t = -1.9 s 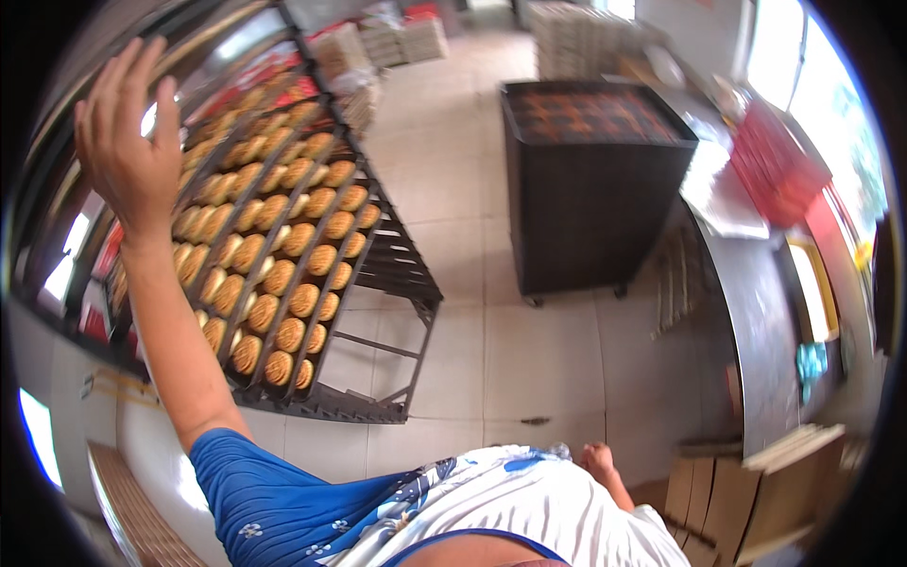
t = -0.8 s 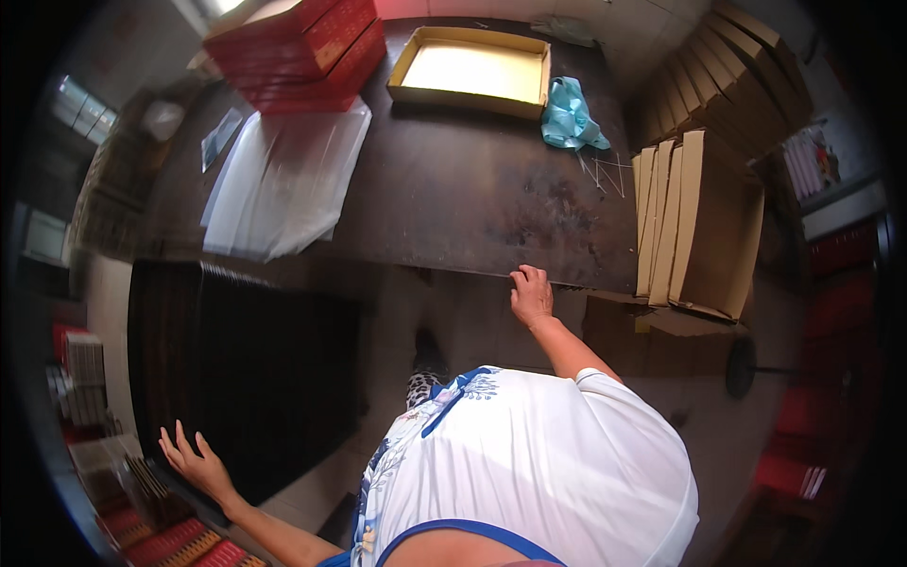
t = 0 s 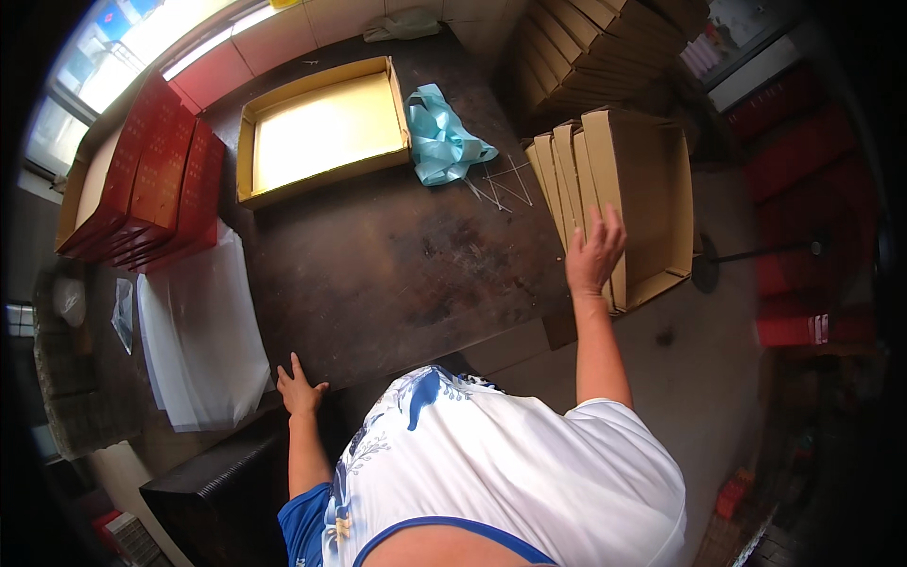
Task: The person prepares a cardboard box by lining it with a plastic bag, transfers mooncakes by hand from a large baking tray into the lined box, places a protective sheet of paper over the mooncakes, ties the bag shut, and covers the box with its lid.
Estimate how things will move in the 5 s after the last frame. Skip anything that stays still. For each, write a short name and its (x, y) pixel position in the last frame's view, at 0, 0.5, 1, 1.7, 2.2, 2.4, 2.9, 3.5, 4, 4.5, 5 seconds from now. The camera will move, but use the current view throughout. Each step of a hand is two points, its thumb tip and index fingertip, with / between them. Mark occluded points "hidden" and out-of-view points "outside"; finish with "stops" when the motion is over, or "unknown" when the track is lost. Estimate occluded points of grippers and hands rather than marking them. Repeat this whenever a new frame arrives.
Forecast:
brown cardboard box: (642, 210) (659, 188) (374, 196) (364, 301) stops
clear plastic bag: (206, 333) (206, 333) (206, 333) (206, 333) (215, 356) (209, 361) (216, 353) (193, 311) (270, 252) (370, 253) (314, 318)
left hand: (325, 388)/(291, 354) (331, 391)/(295, 356) (328, 373)/(298, 354) (299, 396)/(291, 387) (269, 404)/(272, 402) (267, 405)/(272, 408) (261, 398)/(269, 404) (282, 405)/(281, 407) (224, 365)/(220, 369) (371, 294)/(352, 252) (164, 430)/(158, 415)
right hand: (581, 230)/(595, 207) (650, 205)/(661, 204) (435, 295)/(404, 288) (262, 337)/(251, 329) (290, 396)/(282, 392) (264, 407)/(251, 404) (250, 379)/(254, 379) (153, 263)/(150, 283) (420, 109)/(415, 110) (538, 206)/(523, 206) (555, 200)/(552, 197)

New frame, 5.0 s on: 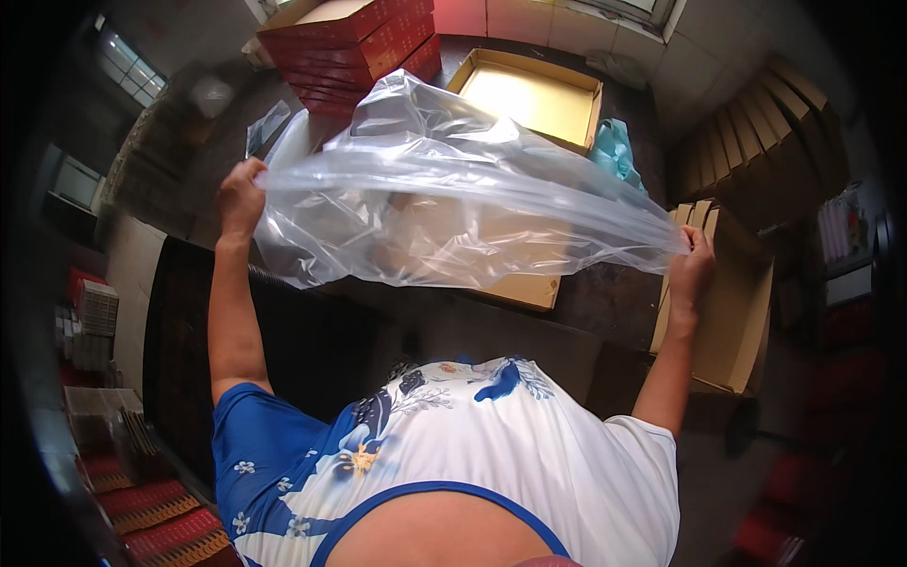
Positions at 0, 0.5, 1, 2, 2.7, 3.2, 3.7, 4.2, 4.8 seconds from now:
clear plastic bag: (453, 198) (476, 188) (533, 157) (472, 214) (473, 218) (480, 205) (487, 226) stops
left hand: (254, 181)/(263, 166) (339, 119)/(342, 110) (298, 142)/(320, 108) (346, 115)/(355, 109) (371, 183)/(376, 165) (404, 224)/(408, 226) (369, 289)/(377, 284) (396, 224)/(390, 218) (385, 222)/(387, 229)
right hand: (684, 231)/(682, 230) (623, 198)/(639, 183) (755, 292)/(754, 277) (656, 228)/(661, 228) (597, 256)/(596, 239) (550, 302)/(546, 290) (538, 345)/(538, 338) (569, 203)/(584, 192) (586, 242)/(590, 248)

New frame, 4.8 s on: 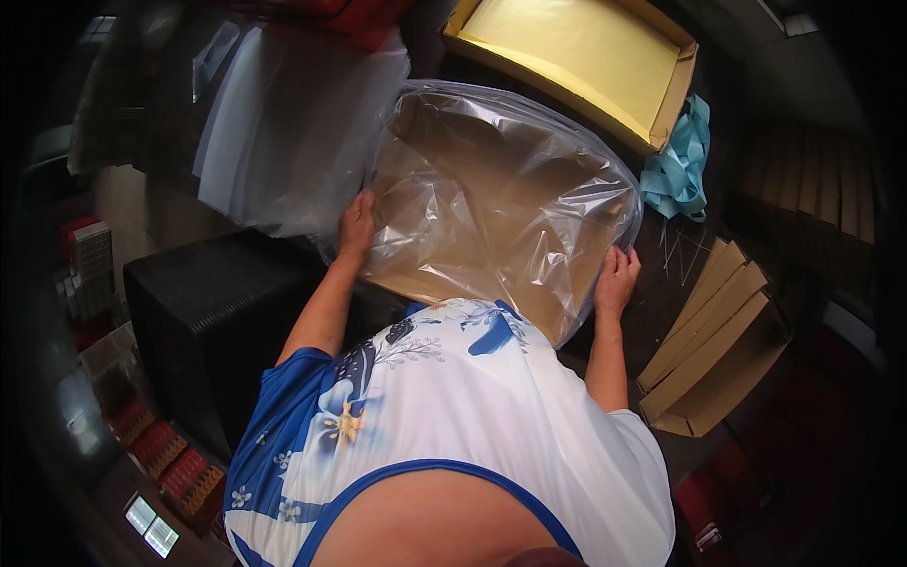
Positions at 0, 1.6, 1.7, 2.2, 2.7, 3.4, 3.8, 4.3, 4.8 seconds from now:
black baking tray: hidden hidden hidden (325, 535) (325, 535) (328, 528) (335, 516) (332, 500) (263, 468)
pair of golden mooncakes: hidden hidden hidden hidden (367, 548) (367, 548) (379, 541) (415, 513) (334, 518)
pair of golden mooncakes: hidden hidden hidden hidden (283, 519) (283, 519) (291, 508) (285, 493) (228, 468)
pair of golden mooncakes: hidden hidden hidden hidden (326, 534) (326, 534) (337, 521) (355, 496) (289, 479)
pair of golden mooncakes: hidden hidden hidden hidden hidden hidden (286, 487) (284, 483) (211, 433)
pair of golden mooncakes: hidden hidden hidden hidden hidden hidden (374, 532) (395, 525) (310, 506)
pair of golden mooncakes: hidden hidden hidden hidden hidden hidden (334, 511) (348, 504) (267, 470)
pair of golden mooncakes: hidden hidden hidden hidden hidden hidden hidden (384, 532) (288, 504)
pair of golden mooncakes: hidden hidden hidden hidden hidden hidden hidden (281, 498) (197, 435)
pair of golden mooncakes: hidden hidden hidden hidden hidden hidden hidden (344, 526) (248, 481)
pair of golden mooncakes: hidden hidden hidden hidden hidden hidden hidden (321, 520) (227, 468)
left hand: (367, 194)/(370, 192) (400, 265)/(395, 237) (374, 275)/(364, 250) (221, 441)/(210, 452) (208, 434)/(199, 450) (426, 520)/(424, 517) (414, 546)/(411, 536) (429, 522)/(430, 510) (331, 524)/(330, 509)
right hand: (613, 251)/(615, 247) (542, 252)/(553, 227) (530, 241)/(539, 216) (189, 321)/(169, 314) (196, 389)/(185, 389) (305, 497)/(302, 498) (325, 482)/(324, 482) (329, 487)/(318, 479) (276, 441)/(275, 431)

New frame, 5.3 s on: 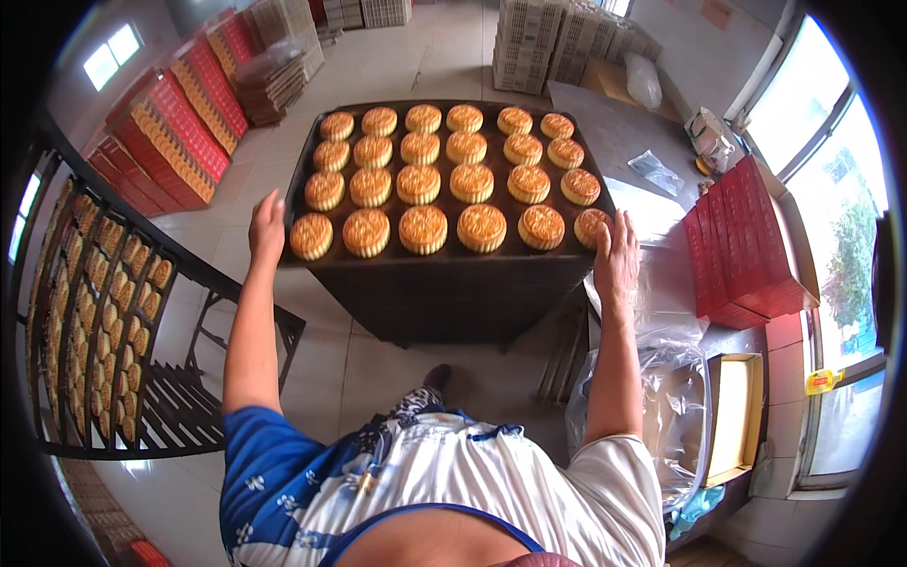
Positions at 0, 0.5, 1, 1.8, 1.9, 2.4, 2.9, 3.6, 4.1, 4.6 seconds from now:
black baking tray: (445, 181) (527, 175) stops
pair of golden mooncakes: (339, 234) (348, 215) (380, 192) (683, 361) (703, 378) (685, 385) stops
pair of golden mooncakes: (567, 227) (562, 225) (530, 202) (686, 411) (697, 413) (685, 408) (675, 407) stops
pair of golden mooncakes: (347, 189) (360, 171) stops
pair of golden mooncakes: (351, 153) (365, 141) stops
left hand: (285, 201)/(283, 191) (331, 239)/(336, 202) (384, 241)/(389, 188) (655, 375)/(673, 350) (677, 392)/(700, 374) (652, 396)/(669, 398) (611, 414)/(624, 411) (603, 406)/(605, 407) (595, 410)/(596, 411) (596, 414)/(597, 415)
right hand: (604, 231)/(623, 215) (578, 247)/(585, 208) (528, 242)/(540, 194) (664, 405)/(684, 417) (675, 409)/(698, 421) (640, 411)/(671, 410) (606, 435)/(624, 428) (597, 456)/(598, 459) (628, 400)/(641, 387) (642, 387)/(659, 380)

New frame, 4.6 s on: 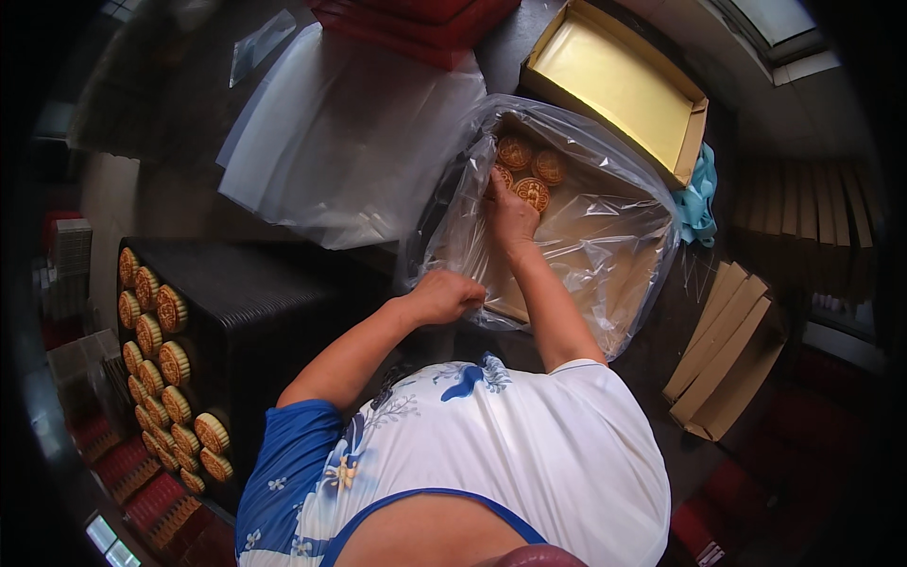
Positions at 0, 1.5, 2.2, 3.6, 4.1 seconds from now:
pair of golden mooncakes: (214, 448) (216, 429) (499, 218) hidden (476, 247)
pair of golden mooncakes: (173, 336) (169, 374) (538, 235) hidden (511, 256)
pair of golden mooncakes: (180, 422) (180, 422) (180, 422) (183, 426) (172, 457)
left hand: (473, 305)/(475, 302) (237, 432)/(192, 417) (493, 240)/(507, 201) (209, 467)/(187, 463) (191, 468)/(168, 461)
right hand: (485, 199)/(491, 171) (182, 376)/(157, 366) (513, 240)/(557, 212) (201, 404)/(167, 397) (200, 460)/(174, 448)

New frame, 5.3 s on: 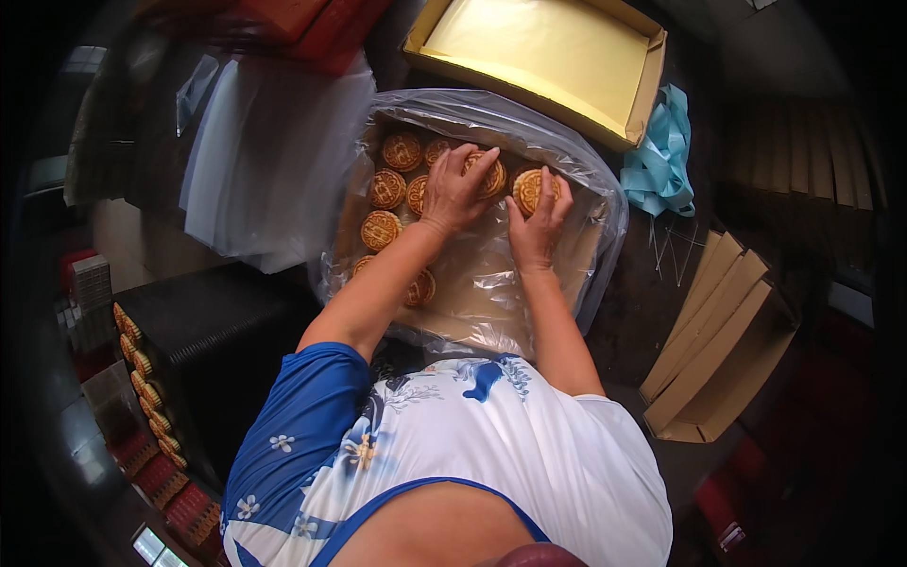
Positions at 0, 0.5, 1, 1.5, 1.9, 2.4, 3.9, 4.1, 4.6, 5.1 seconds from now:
pair of golden mooncakes: (483, 173) (452, 195) hidden hidden hidden (450, 220) stops
pair of golden mooncakes: (534, 191) (541, 196) hidden hidden hidden (498, 227) stops
pair of golden mooncakes: hidden hidden (176, 455) (175, 451) (168, 438) (298, 338) hidden hidden hidden (372, 358)
pair of golden mooncakes: (139, 344) (139, 344) (139, 344) (141, 348) (132, 373) (463, 292) hidden hidden hidden (402, 377)
pair of golden mooncakes: (158, 407) (158, 407) (158, 407) (158, 407) (158, 407) (158, 407) (158, 407) (159, 409) (149, 397) (146, 426)
pair of golden mooncakes: (146, 390) (146, 390) (146, 390) (146, 390) (146, 390) (146, 390) (146, 390) (147, 395) (143, 386) (269, 343)
left hand: (493, 199)/(499, 155) (468, 246)/(464, 201) (179, 437)/(167, 441) (185, 448)/(170, 446) (178, 434)/(162, 432) (320, 358)/(293, 300) (170, 427)/(156, 424) (176, 406)/(156, 406) (160, 392)/(138, 388) (152, 438)/(130, 409)
right hand: (509, 203)/(547, 171) (515, 220)/(548, 190) (149, 299)/(126, 297) (148, 335)/(126, 328) (148, 372)/(125, 354) (432, 303)/(471, 265) (156, 362)/(139, 355) (166, 391)/(147, 380) (150, 385)/(138, 373) (304, 343)/(291, 293)

